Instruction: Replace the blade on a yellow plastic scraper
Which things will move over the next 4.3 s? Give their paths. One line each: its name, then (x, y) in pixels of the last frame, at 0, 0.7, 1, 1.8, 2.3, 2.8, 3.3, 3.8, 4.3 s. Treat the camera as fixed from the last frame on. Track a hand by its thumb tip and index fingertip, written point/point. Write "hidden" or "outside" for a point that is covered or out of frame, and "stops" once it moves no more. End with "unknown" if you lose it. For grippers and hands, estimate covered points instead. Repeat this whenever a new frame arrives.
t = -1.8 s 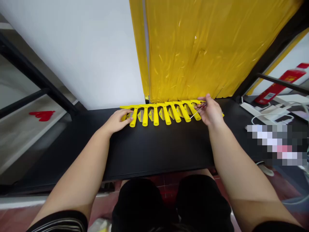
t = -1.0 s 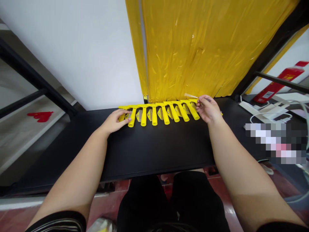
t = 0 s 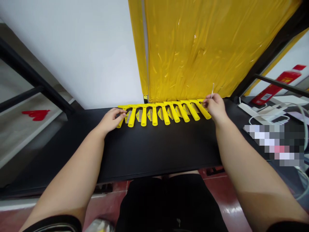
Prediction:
small thin screwdriver: (212, 91) (222, 98) (220, 100) (215, 105) (212, 109) (216, 136) (177, 145) (220, 99) (207, 104)
yellow plastic scraper handle: (214, 103) (213, 98) (170, 106) (156, 129) (157, 132) (157, 133) (156, 132) stops
yellow blade clamp plate: hidden (211, 103) (211, 103) (212, 106) (213, 107) (215, 131) (174, 137) stops
left hand: (126, 114)/(126, 113) (121, 110)/(123, 109) (150, 123)/(152, 122) (155, 135)/(152, 136) (156, 138)/(154, 137) (156, 138)/(154, 137) (154, 137)/(153, 136) stops
right hand: (206, 101)/(206, 99) (212, 105)/(216, 105) (179, 117)/(179, 111) (213, 106)/(214, 105) (214, 111)/(214, 111) (219, 136)/(216, 135) (180, 141)/(175, 137) (219, 102)/(218, 102) (210, 105)/(207, 103)

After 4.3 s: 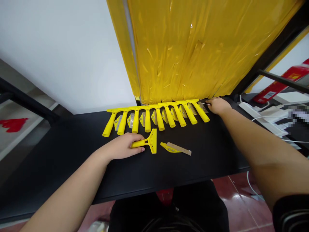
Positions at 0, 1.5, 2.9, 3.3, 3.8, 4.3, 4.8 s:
small thin screwdriver: (206, 104) (171, 131) (169, 135) stops
right hand: (208, 105)/(206, 103) (179, 135)/(176, 137) (176, 142)/(171, 139) (173, 139)/(170, 139) (175, 138)/(173, 140) (176, 158)/(172, 148) (180, 150)/(173, 146)

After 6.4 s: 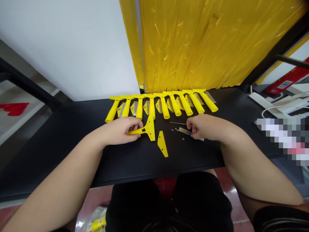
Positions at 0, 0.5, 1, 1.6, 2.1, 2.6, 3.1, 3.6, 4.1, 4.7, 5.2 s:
yellow plastic scraper handle: (144, 130) (146, 131) (148, 123) (156, 115) (156, 116) (156, 118) (156, 120) (156, 120) (156, 118) stops
metal scraper blade: (187, 132) (187, 135) (189, 114) (174, 106) (174, 106) (174, 106) (169, 107) (174, 105) (172, 107) (167, 113) (168, 115)
left hand: (139, 136)/(139, 132) (139, 136)/(140, 133) (144, 131)/(144, 127) (151, 119)/(155, 114) (150, 121)/(154, 116) (150, 122)/(154, 117) (150, 123)/(154, 119) (150, 123)/(154, 118) (151, 123)/(154, 117) (154, 122)/(157, 116) (154, 123)/(162, 114)
right hand: (196, 136)/(190, 132) (196, 139)/(190, 135) (189, 116)/(190, 117) (174, 106)/(176, 107) (172, 111)/(175, 106) (172, 112)/(176, 106) (172, 110)/(167, 107) (173, 106)/(174, 104) (172, 105)/(173, 106) (165, 115)/(168, 111) (163, 118)/(168, 116)

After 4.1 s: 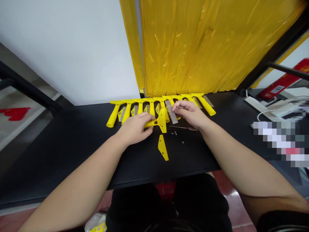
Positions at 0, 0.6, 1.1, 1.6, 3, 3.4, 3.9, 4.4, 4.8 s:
yellow blade clamp plate: (163, 148) (163, 148) (163, 148) (163, 148) (160, 137) (173, 117) (173, 119) (166, 124) (165, 123)
metal scraper blade: (171, 112) (167, 118) (168, 120) (162, 120) (160, 116) (162, 119) (164, 120) (164, 124) (169, 124)
left hand: (152, 127)/(154, 122) (154, 127)/(157, 121) (155, 128)/(162, 118) (150, 127)/(161, 117) (147, 126)/(158, 117) (149, 127)/(159, 120) (150, 128)/(161, 119) (152, 130)/(162, 119) (153, 131)/(163, 122)
right hand: (172, 111)/(173, 111) (165, 120)/(168, 115) (163, 122)/(168, 120) (166, 127)/(170, 123) (165, 138)/(165, 139) (170, 121)/(170, 113) (171, 121)/(170, 112) (165, 125)/(170, 115) (164, 126)/(170, 116)

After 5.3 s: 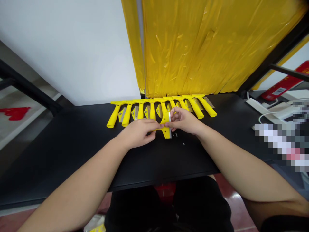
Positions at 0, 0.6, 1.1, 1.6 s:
right hand: (164, 128)/(171, 118) (180, 132)/(176, 132) (180, 133)/(177, 136) (171, 124)/(170, 124)

